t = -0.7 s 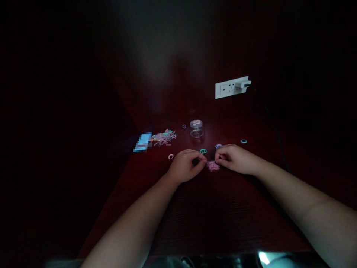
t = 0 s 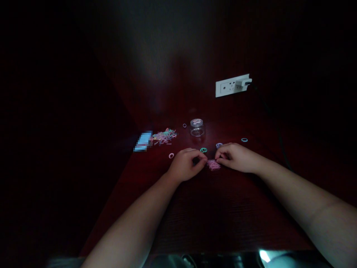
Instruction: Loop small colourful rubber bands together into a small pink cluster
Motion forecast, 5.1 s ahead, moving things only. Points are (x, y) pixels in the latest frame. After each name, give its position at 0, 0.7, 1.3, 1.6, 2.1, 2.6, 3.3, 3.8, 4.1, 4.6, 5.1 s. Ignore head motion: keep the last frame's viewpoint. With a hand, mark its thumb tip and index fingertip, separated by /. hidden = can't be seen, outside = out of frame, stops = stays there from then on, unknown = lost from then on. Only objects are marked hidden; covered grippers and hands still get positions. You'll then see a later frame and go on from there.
small pink rubber band: hidden hidden hidden hidden hidden hidden (200, 151) (208, 156) stops
left hand: (205, 160)/(206, 162) (209, 169)/(215, 167) (155, 143)/(159, 138) (161, 148)/(167, 143) (163, 149)/(170, 147) (164, 150)/(168, 146) (196, 152)/(197, 152) (203, 157)/(204, 156) stops
right hand: (219, 160)/(218, 162) (234, 134)/(229, 136) (227, 139)/(225, 142) (224, 141)/(223, 146) (222, 144)/(222, 149) (220, 145)/(222, 150) (212, 157)/(210, 153) (211, 157)/(212, 159) (212, 157)/(213, 160) stops

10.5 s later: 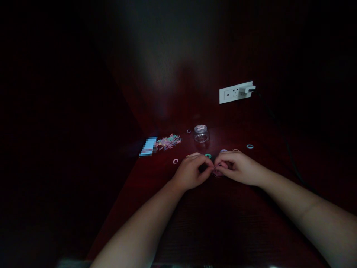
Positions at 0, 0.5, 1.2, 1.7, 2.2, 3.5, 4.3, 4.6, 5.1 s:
left hand: (212, 169)/(212, 168) (211, 169)/(210, 168) (209, 167)/(210, 166) (209, 167)/(211, 167) (208, 166)/(211, 164) (207, 164)/(211, 164) (211, 174)/(216, 170) (211, 175)/(217, 168) (188, 155)/(191, 149)
right hand: (216, 168)/(217, 172) (217, 168)/(218, 171) (219, 167)/(219, 170) (218, 166)/(219, 170) (220, 165)/(221, 169) (223, 160)/(223, 165) (236, 143)/(233, 146) (233, 145)/(231, 148) (241, 135)/(236, 137)

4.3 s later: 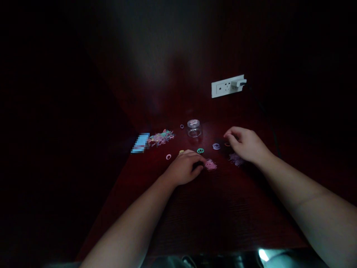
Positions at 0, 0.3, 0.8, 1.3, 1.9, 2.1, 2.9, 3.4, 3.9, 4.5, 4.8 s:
left hand: (203, 167)/(209, 163) (203, 168)/(209, 161) (181, 150)/(183, 143) (157, 151)/(158, 145) (159, 151)/(161, 144) (159, 149)/(161, 143) (199, 156)/(200, 154) (201, 157)/(201, 156) (200, 159)/(202, 157) (201, 158)/(203, 156) (201, 158)/(203, 154)
right hand: (227, 135)/(225, 139) (225, 137)/(222, 140) (233, 127)/(228, 130) (238, 125)/(233, 128) (237, 127)/(232, 129) (236, 127)/(231, 130) (208, 157)/(207, 157) (208, 157)/(208, 159) (209, 157)/(211, 161) stops

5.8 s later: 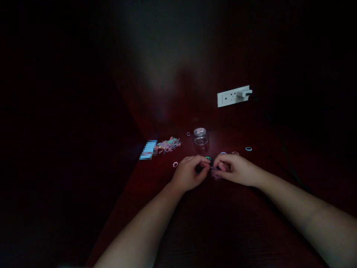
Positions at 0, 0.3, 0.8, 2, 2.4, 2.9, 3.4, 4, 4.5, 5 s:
right hand: (214, 173)/(217, 171) (214, 169)/(217, 171) (215, 169)/(217, 171) (216, 169)/(218, 171) (216, 169)/(218, 172) (216, 169)/(219, 172) (217, 169)/(219, 172) (219, 168)/(219, 171) stops

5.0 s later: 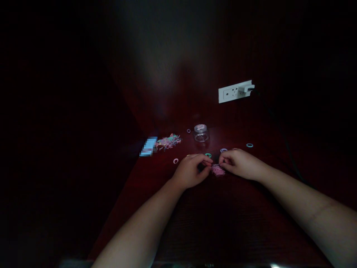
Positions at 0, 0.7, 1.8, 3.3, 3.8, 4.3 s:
left hand: (209, 168)/(213, 164) (207, 163)/(213, 164) (204, 165)/(212, 162) (202, 160)/(210, 160) (208, 164)/(211, 162) (211, 168)/(211, 164)
right hand: (222, 164)/(222, 167) (221, 163)/(220, 167) (221, 165)/(222, 169) (217, 161)/(216, 160) (216, 162)/(216, 164) (215, 163)/(218, 166)

